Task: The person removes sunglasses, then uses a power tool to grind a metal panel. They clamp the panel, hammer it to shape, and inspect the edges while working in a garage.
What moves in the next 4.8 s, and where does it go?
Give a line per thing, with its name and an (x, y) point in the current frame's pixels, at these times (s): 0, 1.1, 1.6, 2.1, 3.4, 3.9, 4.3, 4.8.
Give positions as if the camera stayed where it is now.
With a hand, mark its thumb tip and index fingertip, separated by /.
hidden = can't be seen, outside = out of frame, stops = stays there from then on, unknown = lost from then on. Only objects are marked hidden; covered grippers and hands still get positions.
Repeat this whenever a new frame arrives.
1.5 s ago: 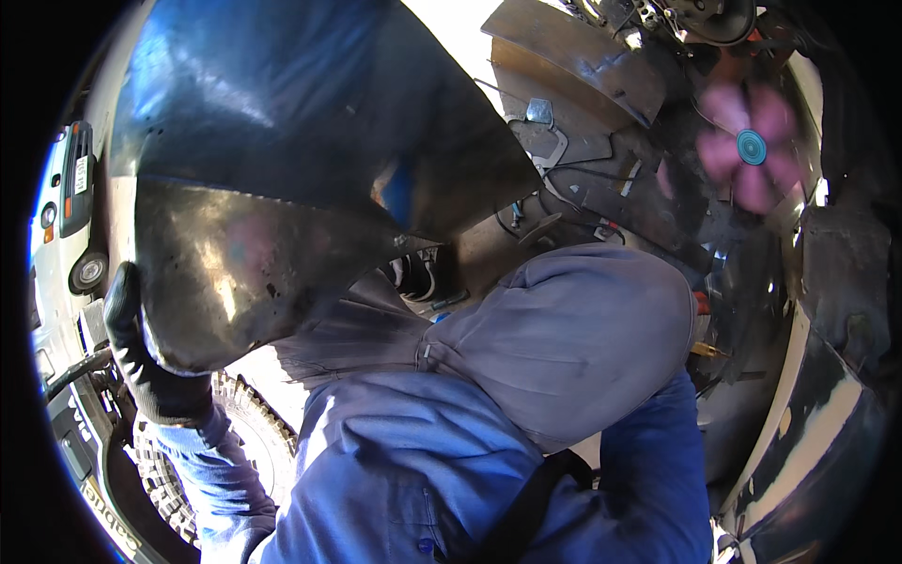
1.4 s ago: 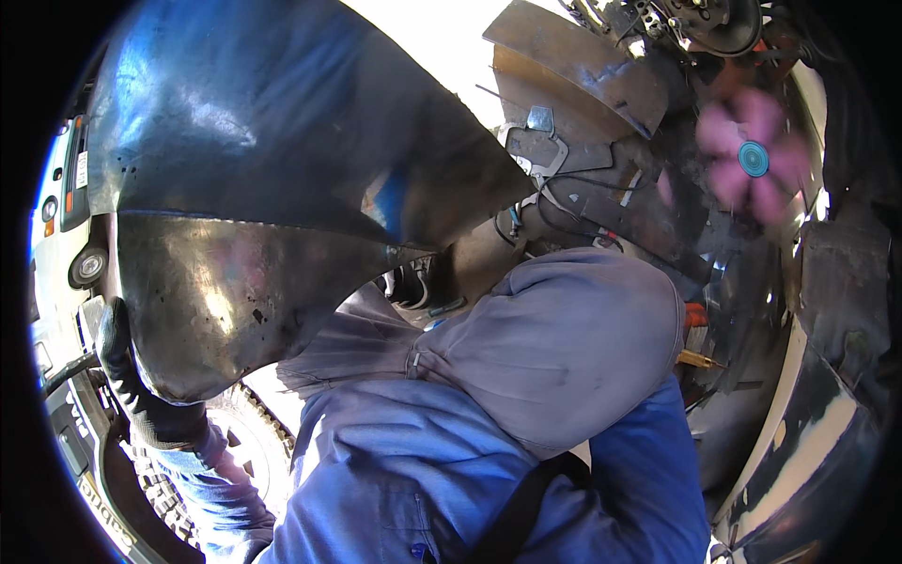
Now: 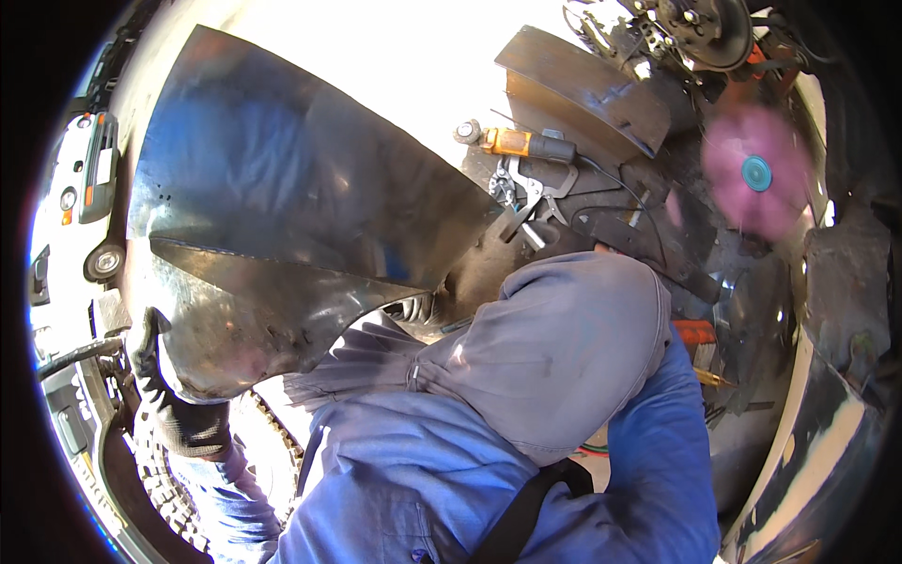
dark curved sheet-metal panel: (289, 211) (357, 161) (368, 203) (374, 191) (336, 172) (336, 176) (336, 167) (350, 181)
steel-handled body hammer: (638, 209) (655, 201) (724, 186) (762, 253) (436, 272) (521, 174) (419, 256) (538, 146)
left hand: (182, 314)/(184, 271) (199, 227)/(217, 182) (300, 270)/(283, 222) (319, 266)/(300, 219) (294, 281)/(302, 229) (303, 275)/(302, 224) (263, 243)/(298, 221) (303, 283)/(277, 228)
right hand: (544, 243)/(537, 229) (656, 228)/(668, 200) (720, 226)/(730, 184) (730, 371)/(777, 266) (473, 369)/(455, 280) (475, 348)/(436, 265) (483, 343)/(472, 259) (435, 338)/(455, 246)

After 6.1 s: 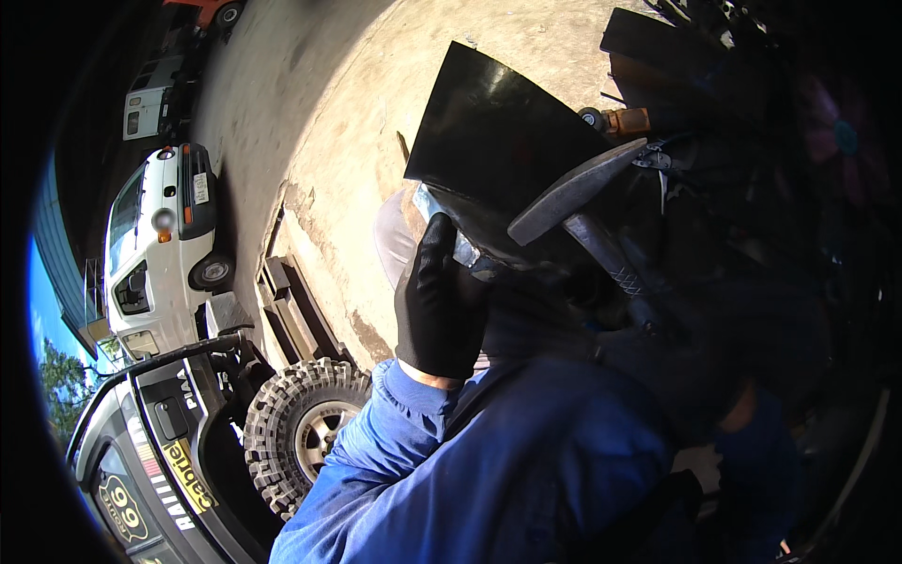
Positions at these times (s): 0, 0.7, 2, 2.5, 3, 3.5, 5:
dark curved sheet-metal panel: (505, 162) (505, 160) (499, 166) (514, 169) (518, 172) (521, 175) (526, 183)
steel-handled body hammer: (603, 247) (654, 215) (607, 202) (601, 268) (618, 271) (742, 171) (608, 295)
wedge-shaped steel dolly block: (471, 286) (469, 281) (472, 294) (481, 291) (488, 299) (484, 304) (491, 312)
left hand: (473, 279)/(440, 220) (474, 273)/(437, 218) (488, 270)/(450, 226) (507, 274)/(467, 228) (509, 284)/(486, 258) (509, 286)/(489, 253) (514, 288)/(500, 253)
right hand: (644, 338)/(622, 256) (652, 319)/(644, 260) (651, 277)/(646, 203) (649, 325)/(630, 260) (693, 313)/(688, 259) (729, 300)/(736, 271) (666, 356)/(666, 308)

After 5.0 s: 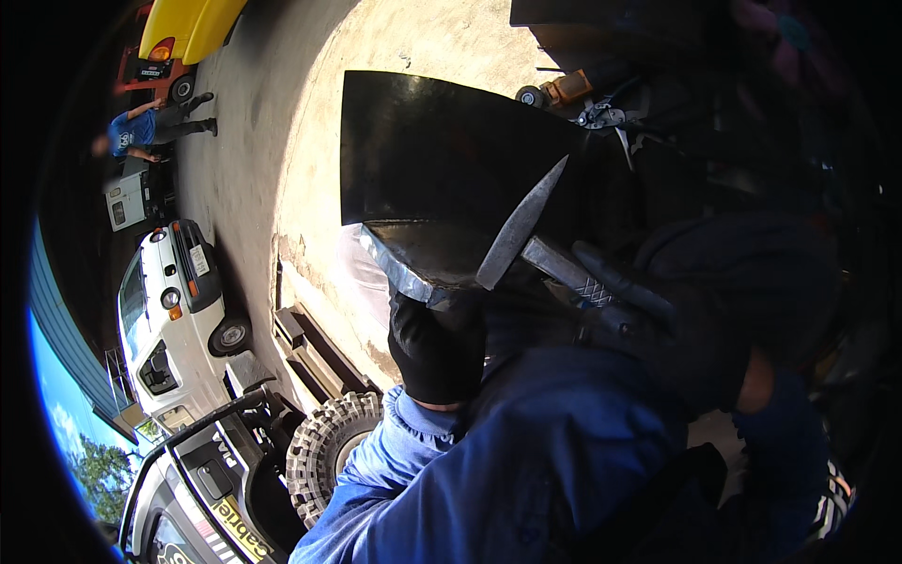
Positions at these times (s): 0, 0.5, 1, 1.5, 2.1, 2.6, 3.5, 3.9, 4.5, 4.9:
dark curved sheet-metal panel: (451, 180) (442, 175) (440, 173) (435, 181) (450, 185) (451, 177) (446, 138) (531, 80) (554, 18) (546, 17)
steel-handled body hammer: (564, 268) (609, 139) (546, 267) (558, 171) (560, 262) (591, 218) (552, 227) (611, 136) (631, 31) (653, 25)
wedge-shaped steel dolly block: (451, 314) (450, 312) (438, 325) (419, 309) hidden hidden (441, 259) (363, 272) (366, 189) hidden
left hand: (468, 286)/(445, 256) (466, 286)/(441, 260) (434, 286)/(399, 253) (421, 277)/(398, 242) (481, 279)/(463, 264) (478, 278)/(465, 261) (487, 266)/(424, 243) (348, 299)/(344, 234) (366, 196)/(374, 202) (451, 219)/(450, 221)
right hand: (645, 317)/(632, 265) (646, 249)/(620, 193) (641, 301)/(636, 244) (604, 301)/(599, 220) (633, 299)/(603, 246) (611, 288)/(614, 224) (540, 232)/(576, 178) (567, 103)/(595, 80) (595, 1)/outside outside

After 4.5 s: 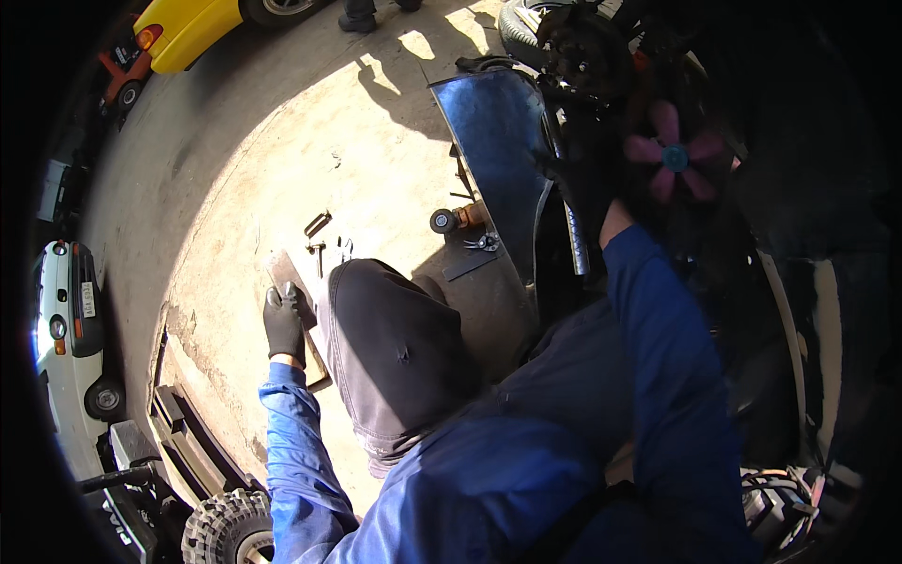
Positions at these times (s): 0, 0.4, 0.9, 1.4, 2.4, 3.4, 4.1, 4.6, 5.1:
dark curved sheet-metal panel: (496, 162) (491, 160) (463, 132) (434, 115) (360, 111) (420, 93) (417, 109) (402, 116) (398, 118)
steel-handled body hammer: (564, 190) (586, 203) (557, 169) (542, 142) (488, 327) stops
left hand: (288, 286)/(293, 294) (348, 325)/(346, 327) (350, 157)/(355, 151) (329, 80)/(352, 87) (259, 113)/(295, 126) (325, 86)/(366, 97) (325, 100)/(349, 98) (316, 106)/(333, 92) (316, 106)/(335, 96)
right hand: (532, 154)/(536, 128) (567, 152)/(566, 121) (529, 105)/(526, 85) (520, 94)/(527, 107) (479, 193)/(466, 198) (498, 158)/(484, 176) (510, 166)/(492, 176) (497, 166)/(483, 159) (492, 168)/(479, 163)

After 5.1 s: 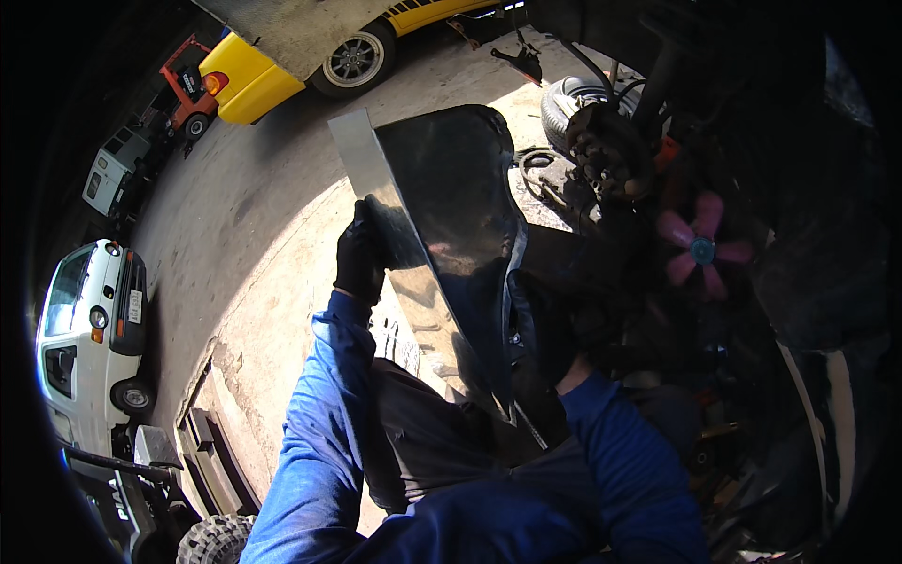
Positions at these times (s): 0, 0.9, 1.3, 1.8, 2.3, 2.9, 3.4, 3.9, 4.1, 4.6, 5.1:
dark curved sheet-metal panel: (434, 237) (379, 238) (367, 250) (363, 268) (368, 280) (395, 280) (430, 266) (448, 298) (433, 319) (413, 322) (391, 308)
orange and black angle grinder: (507, 313) (507, 313) (507, 313) (506, 314) (502, 315) (504, 231) (543, 230) (507, 238) (520, 252) (519, 257) (478, 275)
left hand: (365, 215)/(382, 204) (307, 233)/(319, 227) (285, 242)/(303, 266) (292, 270)/(311, 282) (304, 291)/(318, 287) (336, 292)/(342, 278) (355, 271)/(364, 255) (389, 320)/(369, 304) (370, 304)/(352, 313) (350, 314)/(337, 327) (348, 312)/(337, 307)
right hand: (510, 291)/(502, 283) (582, 260)/(573, 270) (537, 330)/(534, 306) (522, 323)/(520, 309) (507, 337)/(521, 320) (508, 247)/(498, 233) (524, 230)/(510, 225) (483, 249)/(480, 242) (497, 268)/(502, 242) (517, 288)/(514, 264) (463, 315)/(476, 278)

